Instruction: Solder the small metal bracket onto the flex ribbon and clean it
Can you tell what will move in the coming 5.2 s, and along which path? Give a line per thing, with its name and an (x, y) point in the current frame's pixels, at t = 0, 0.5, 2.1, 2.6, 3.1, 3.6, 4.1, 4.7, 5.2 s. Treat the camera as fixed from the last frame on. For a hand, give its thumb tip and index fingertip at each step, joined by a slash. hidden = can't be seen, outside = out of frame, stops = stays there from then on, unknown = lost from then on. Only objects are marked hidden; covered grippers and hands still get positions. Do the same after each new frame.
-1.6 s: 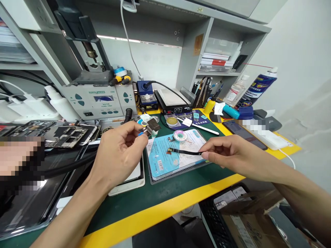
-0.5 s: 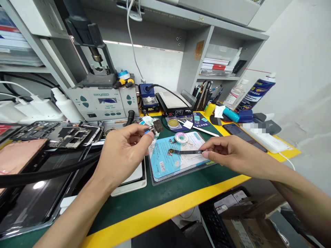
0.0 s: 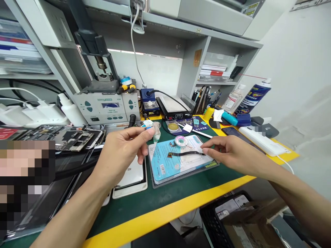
small silver metal bracket: (156, 128) (153, 125) hidden (149, 122) (164, 154) (164, 156) (163, 146) stops
blue aerosol spray can: (253, 99) (253, 99) (251, 100) (287, 81) outside (259, 230) (229, 224) (225, 222) (225, 224)
right hand: (203, 150)/(203, 153) (216, 121)/(213, 128) (269, 78)/(272, 75) (311, 52)/outside outside (245, 205)/(248, 165) (211, 196)/(214, 161) (208, 193)/(208, 158) (208, 196)/(208, 160)

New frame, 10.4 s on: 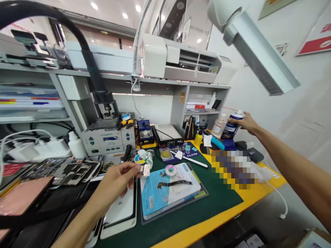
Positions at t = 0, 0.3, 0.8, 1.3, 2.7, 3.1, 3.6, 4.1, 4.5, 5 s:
small silver metal bracket: (146, 170) (151, 181) (151, 183) (151, 186) (154, 184) stops
black soldering iron: (146, 125) (146, 125) (146, 125) (155, 120) (185, 158) stops
left hand: (144, 163)/(142, 172) (150, 173)/(148, 184) (149, 177)/(148, 182) (149, 179)/(148, 183) (152, 178)/(148, 185) (151, 176)/(146, 185) stops
right hand: (236, 110)/(235, 108) (235, 125)/(235, 126) (153, 148)/(153, 149) (148, 119)/(149, 118) (175, 164)/(174, 165) (175, 162)/(176, 164) (174, 162)/(177, 164) (175, 162)/(177, 164) (174, 163)/(176, 165) (174, 163)/(174, 166)

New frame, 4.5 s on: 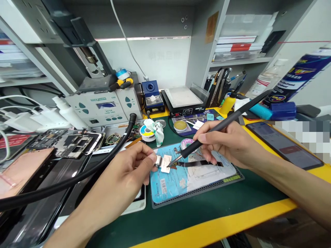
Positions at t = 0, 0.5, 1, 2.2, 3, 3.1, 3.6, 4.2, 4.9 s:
small silver metal bracket: (165, 163) (165, 163) (164, 163) (165, 163) (165, 163) (165, 163) (165, 163) (157, 154) (155, 151)
black soldering iron: (214, 130) (214, 131) (214, 131) (216, 130) (217, 130) (217, 130) (218, 130) (220, 141) (221, 180)
left hand: (160, 153)/(156, 164) (161, 154)/(156, 165) (159, 156)/(155, 164) (160, 156)/(156, 163) (160, 155)/(156, 165) (159, 156)/(156, 164) (157, 156)/(155, 165) (152, 144)/(147, 158) (148, 141)/(144, 154)
right hand: (199, 139)/(200, 142) (198, 139)/(198, 143) (196, 139)/(196, 143) (197, 139)/(198, 143) (201, 138)/(204, 141) (199, 139)/(204, 144) (199, 138)/(203, 142) (203, 146)/(197, 146) (214, 173)/(195, 174)

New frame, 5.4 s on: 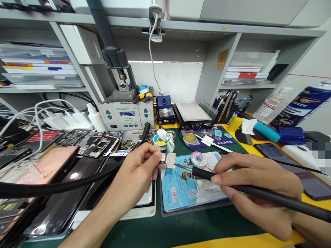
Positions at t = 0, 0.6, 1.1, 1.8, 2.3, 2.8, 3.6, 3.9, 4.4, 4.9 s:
small silver metal bracket: (170, 160) (174, 163) stops
black soldering iron: (236, 185) (234, 149) (228, 147) (238, 183) (237, 188) (238, 187) (239, 197) (240, 195) (240, 197) (241, 186)
left hand: (166, 150)/(160, 160) (168, 153)/(164, 165) (170, 154)/(165, 167) (168, 154)/(163, 165) (168, 156)/(165, 167) stops
right hand: (228, 187)/(213, 183) (219, 151)/(215, 153) (216, 145)/(214, 150) (223, 177)/(213, 176) (224, 181)/(213, 181) (228, 182)/(218, 182) (226, 190)/(213, 189) (227, 191)/(213, 188) (227, 191)/(213, 188) (229, 179)/(219, 179)

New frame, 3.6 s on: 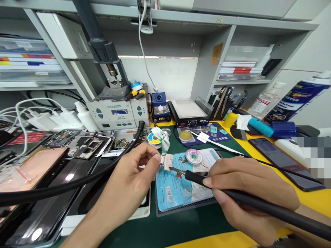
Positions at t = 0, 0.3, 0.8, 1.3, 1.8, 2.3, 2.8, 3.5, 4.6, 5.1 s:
small silver metal bracket: (167, 162) (168, 162) (168, 162) (168, 162) (168, 162) (169, 162) (169, 162) (148, 137) (129, 136) (124, 126)
black soldering iron: (233, 195) (234, 193) (234, 195) (237, 184) (237, 189) (238, 192) (245, 159) (277, 142) (162, 89) (165, 91)
left hand: (162, 154)/(158, 165) (162, 154)/(158, 165) (163, 153)/(159, 165) (163, 153)/(160, 166) (164, 155)/(160, 166) (164, 155)/(159, 165) (165, 155)/(160, 158) (146, 137)/(141, 128) (126, 132)/(130, 134) (120, 130)/(126, 133)
right hand: (220, 188)/(207, 188) (222, 189)/(207, 187) (221, 189)/(207, 187) (224, 177)/(212, 178) (222, 181)/(211, 183) (220, 183)/(209, 185) (225, 152)/(220, 156) (231, 135)/(228, 139) (154, 94)/(157, 93) (156, 94)/(160, 94)

